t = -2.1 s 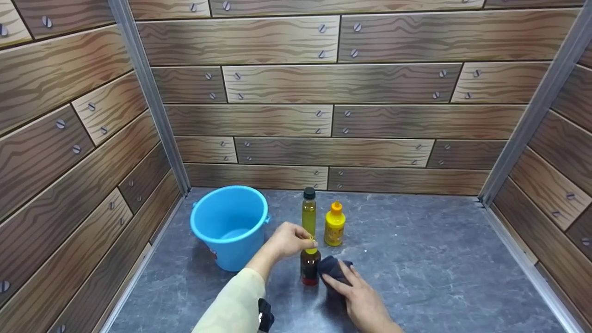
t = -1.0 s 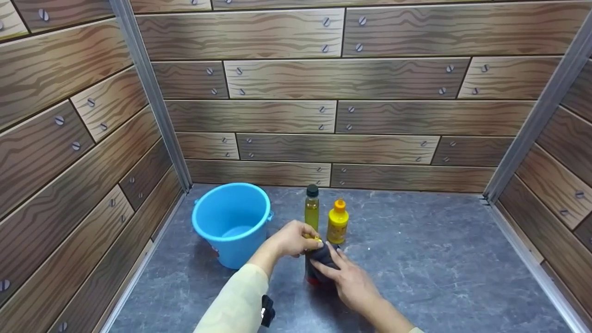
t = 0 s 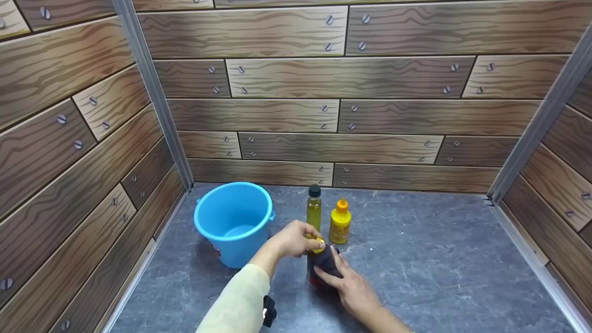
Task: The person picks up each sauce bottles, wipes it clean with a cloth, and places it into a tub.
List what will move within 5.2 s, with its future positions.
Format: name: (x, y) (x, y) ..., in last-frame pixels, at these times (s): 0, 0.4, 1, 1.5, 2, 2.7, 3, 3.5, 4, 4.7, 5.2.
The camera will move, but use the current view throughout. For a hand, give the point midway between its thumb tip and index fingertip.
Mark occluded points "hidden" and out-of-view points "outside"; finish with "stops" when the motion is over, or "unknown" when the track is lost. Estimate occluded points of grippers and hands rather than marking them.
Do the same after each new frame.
dark sauce bottle with yellow cap: (313, 263) (314, 263) (316, 263) (317, 263) (318, 264) (318, 263) (319, 265) (320, 243) (297, 211) (249, 186) (234, 199)
dark cloth with pink patch: (326, 265) (327, 267) (331, 270) (345, 275) (368, 276) (390, 275) stops
left hand: (331, 246) (331, 246) (331, 246) (332, 246) (332, 248) (333, 245) (331, 243) (323, 215) (296, 182) (245, 159) (237, 176)
right hand: (332, 279) (332, 282) (333, 286) (336, 292) (355, 285) (375, 279) stops

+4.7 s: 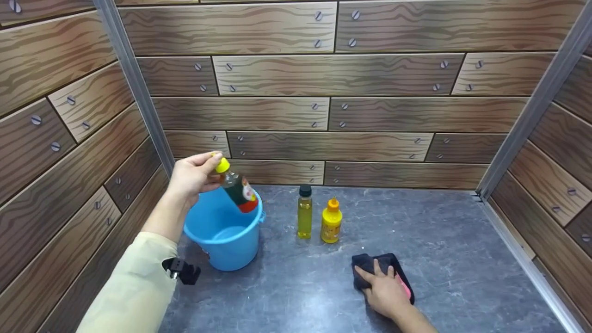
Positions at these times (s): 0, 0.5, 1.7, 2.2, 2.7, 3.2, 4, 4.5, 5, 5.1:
dark sauce bottle with yellow cap: (237, 188) (222, 201) (225, 219) stops
left hand: (233, 160) (226, 177) (234, 196) (233, 198) (228, 181) (277, 160) (314, 183) (318, 190) (320, 196) (321, 200)

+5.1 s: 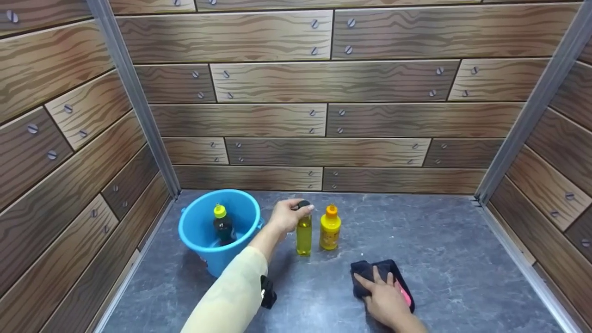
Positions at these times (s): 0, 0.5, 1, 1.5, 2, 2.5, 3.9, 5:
tall oil bottle with black cap: (303, 231) (303, 245) (302, 249) (301, 249) (302, 252) (305, 258) stops
dark cloth with pink patch: (381, 280) (381, 281) (381, 281) (380, 281) (381, 281) (380, 283) (316, 257) (309, 254)
left hand: (319, 206) (317, 222) (316, 226) (315, 227) (318, 228) (320, 234) stops
right hand: (366, 286) (366, 286) (366, 286) (366, 286) (366, 286) (369, 289) (321, 268) (315, 266)

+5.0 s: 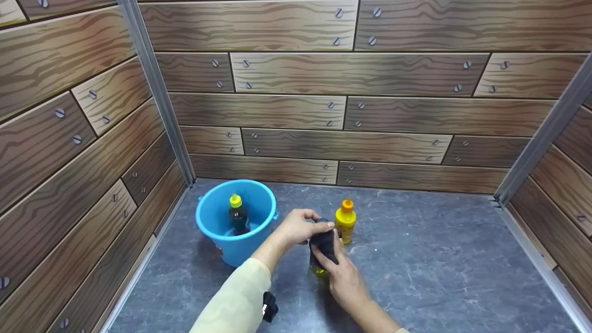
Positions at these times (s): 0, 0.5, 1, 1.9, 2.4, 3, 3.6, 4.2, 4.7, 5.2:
dark cloth with pink patch: (324, 247) (324, 249) (325, 255) (332, 266) (339, 273) (344, 275) (349, 280) (352, 280) (345, 269) (336, 252)
right hand: (329, 259) (329, 263) (328, 266) (329, 277) (329, 285) (333, 288) (340, 294) (347, 290) (349, 278) (340, 266)

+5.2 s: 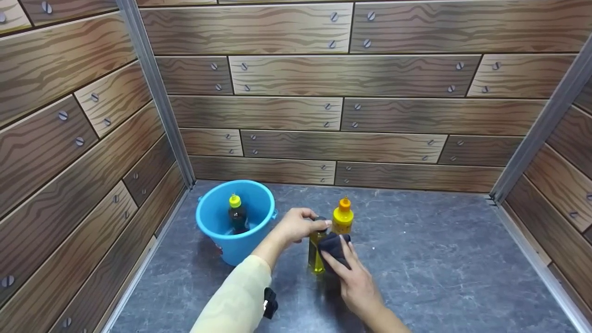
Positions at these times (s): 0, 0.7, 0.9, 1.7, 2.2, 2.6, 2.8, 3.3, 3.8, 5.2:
dark cloth with pink patch: (334, 250) (325, 243) (324, 243) (322, 246) (323, 249) (323, 253) (324, 256) (329, 266) (337, 270) (351, 277)
right hand: (338, 263) (330, 253) (329, 253) (327, 258) (326, 262) (327, 267) (328, 271) (328, 277) (327, 283) (347, 289)

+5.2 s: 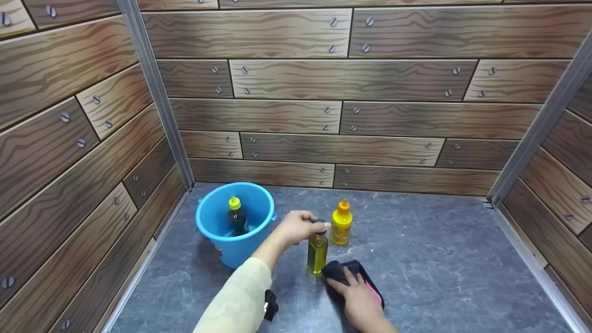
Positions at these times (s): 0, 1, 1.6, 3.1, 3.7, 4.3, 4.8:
dark cloth with pink patch: (350, 279) (346, 264) (349, 263) (330, 250) (323, 247) (323, 249) (324, 255)
right hand: (346, 291) (351, 274) (355, 274) (336, 264) (328, 260) (326, 265) (327, 270)

